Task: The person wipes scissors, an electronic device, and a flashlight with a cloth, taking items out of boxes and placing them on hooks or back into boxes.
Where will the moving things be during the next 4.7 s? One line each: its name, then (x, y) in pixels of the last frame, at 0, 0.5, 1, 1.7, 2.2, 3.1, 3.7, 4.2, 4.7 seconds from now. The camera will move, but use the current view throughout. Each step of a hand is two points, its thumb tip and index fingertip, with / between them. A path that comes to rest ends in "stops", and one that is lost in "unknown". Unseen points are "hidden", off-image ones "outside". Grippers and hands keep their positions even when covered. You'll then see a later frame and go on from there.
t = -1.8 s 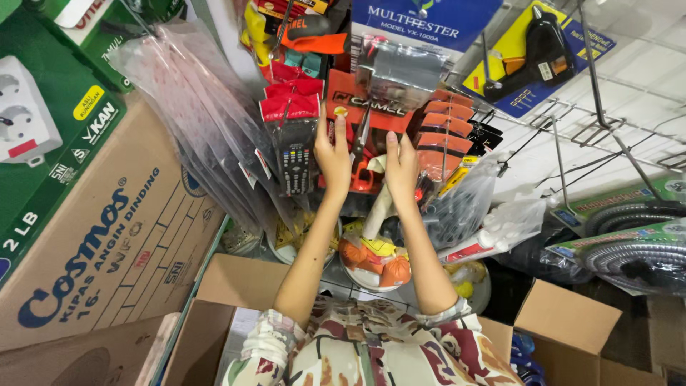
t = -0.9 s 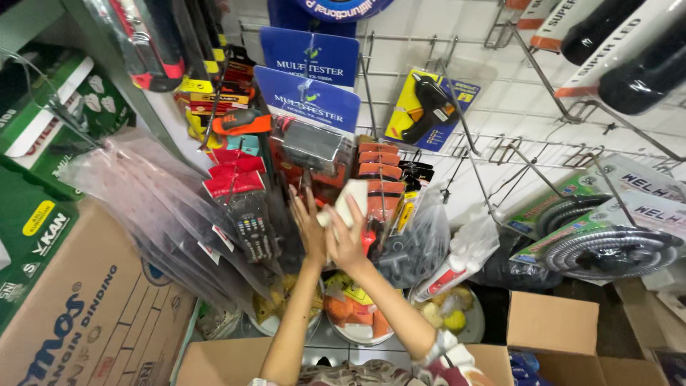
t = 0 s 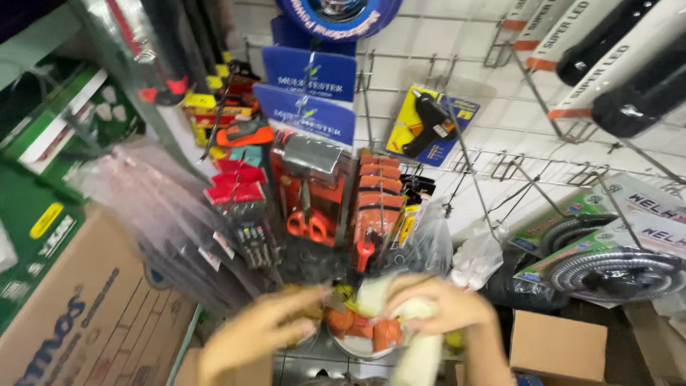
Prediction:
cream wiping cloth: (413, 327) (396, 114) (430, 110) (445, 174) outside outside outside outside outside
blue packaged cable reel: (338, 13) (350, 24) (356, 7) (344, 53) (491, 187) outside outside outside outside
right hand: (405, 322)/(388, 309) (397, 39)/(429, 3) outside (416, 71)/(467, 10) outside outside outside outside outside

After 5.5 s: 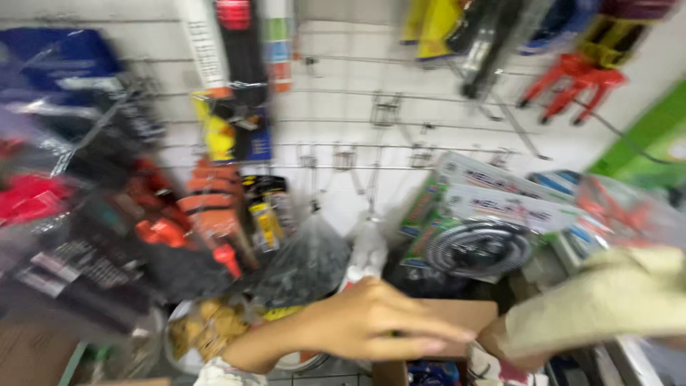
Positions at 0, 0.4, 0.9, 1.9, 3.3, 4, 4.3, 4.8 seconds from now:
cream wiping cloth: (600, 300) (234, 245) (171, 247) outside outside (396, 361) (327, 316) (364, 321)
blue packaged cable reel: hidden hidden hidden outside outside outside (276, 355) (279, 350)
left hand: (434, 351)/(465, 337) outside (30, 231)/(53, 217) outside (455, 385)/(461, 371) outside/(351, 369) (260, 350)/(271, 335) (258, 340)/(268, 328)
right hand: (652, 201)/(673, 192) (212, 150)/(212, 139) (187, 216)/(184, 208) outside outside (419, 358)/(413, 357) (322, 332)/(334, 310) (378, 303)/(368, 299)

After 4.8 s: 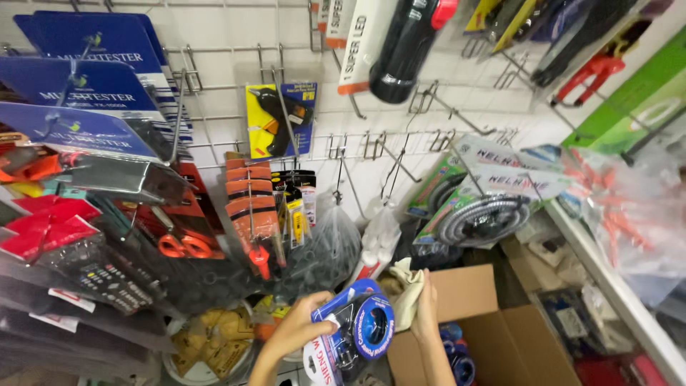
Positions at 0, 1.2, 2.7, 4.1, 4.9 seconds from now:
cream wiping cloth: (407, 292) (417, 287) (395, 268) (404, 341) outside
blue packaged cable reel: (354, 332) (360, 308) (385, 301) (401, 291) outside
left hand: (332, 328)/(335, 316) (309, 307)/(317, 288) (361, 300)/(359, 293) (365, 306)/(364, 308) outside
right hand: (418, 273)/(405, 272) (446, 251)/(412, 248) (407, 293)/(393, 273) (418, 339)/(404, 331) outside

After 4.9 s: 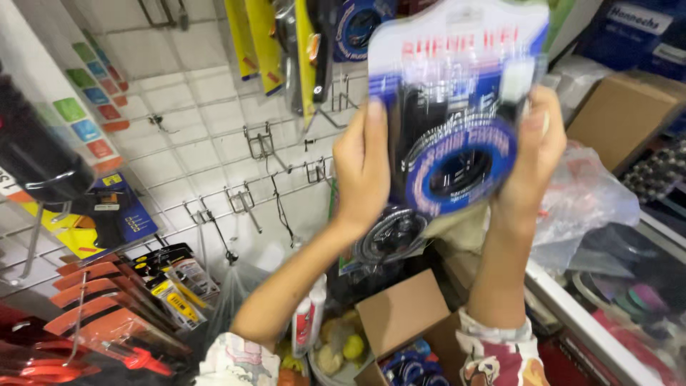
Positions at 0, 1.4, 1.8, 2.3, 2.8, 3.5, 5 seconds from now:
cream wiping cloth: (463, 227) (429, 124) (396, 107) (478, 85) (516, 358) hidden (472, 327)
blue packaged cable reel: (450, 129) (402, 8) outside (415, 35) hidden hidden hidden
blue packaged cable reel: hidden hidden hidden hidden (466, 334) (453, 344) (397, 319)
left hand: (374, 116)/(393, 127) outside outside (383, 88)/(379, 68) (394, 314)/(402, 311) (393, 324)/(399, 326) (361, 312)/(369, 313)
right hand: (538, 118)/(518, 98) outside/(435, 4) outside (501, 49)/(523, 32) (537, 345)/(533, 345) (448, 366)/(472, 337) (504, 312)/(489, 309)

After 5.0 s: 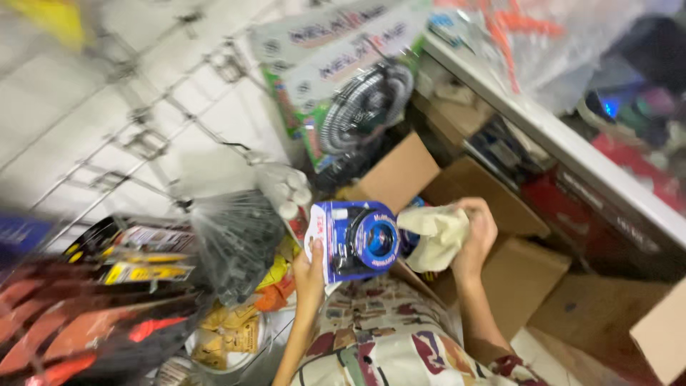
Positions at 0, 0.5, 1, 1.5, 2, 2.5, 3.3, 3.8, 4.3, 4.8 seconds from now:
cream wiping cloth: (433, 236) (298, 301) (249, 325) (287, 346) (271, 291) (243, 328) (253, 341) stops
blue packaged cable reel: (356, 241) (277, 318) (231, 348) (220, 363) (262, 367) (271, 380) (262, 325) (269, 349) (257, 294) (247, 342)
left hand: (317, 243)/(327, 239) (247, 331)/(257, 314) outside/(206, 369) outside/(219, 383) outside/(232, 375) outside/(254, 378) (261, 350)/(265, 342) (229, 364)/(240, 347) (253, 344)/(209, 331) (236, 349)/(259, 305)
right hand: (466, 215)/(450, 211) (306, 343)/(300, 309) (258, 326)/(251, 309) (295, 349)/(298, 350) (291, 303)/(276, 289) (273, 335)/(255, 327) (263, 359)/(268, 344) (284, 287)/(268, 273) (293, 257)/(307, 267) (277, 358)/(257, 328)

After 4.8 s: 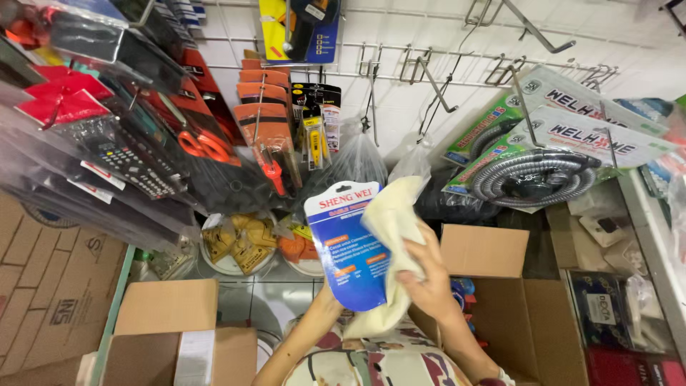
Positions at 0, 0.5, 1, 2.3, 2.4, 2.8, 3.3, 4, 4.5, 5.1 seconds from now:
cream wiping cloth: (392, 247) (405, 289) (381, 231) (451, 325) (457, 332) (636, 262) outside outside outside outside
blue packaged cable reel: (352, 247) (334, 244) (353, 262) (478, 265) (512, 278) outside outside outside outside outside
left hand: (338, 244)/(368, 235) (327, 239)/(351, 228) (342, 249)/(368, 244) (456, 260)/(446, 219) (488, 271)/(469, 215) outside outside outside outside outside
right hand: (393, 272)/(399, 241) (440, 265)/(422, 254) (392, 226)/(386, 211) (508, 305)/(490, 285) (530, 306)/(549, 303) outside outside outside outside outside

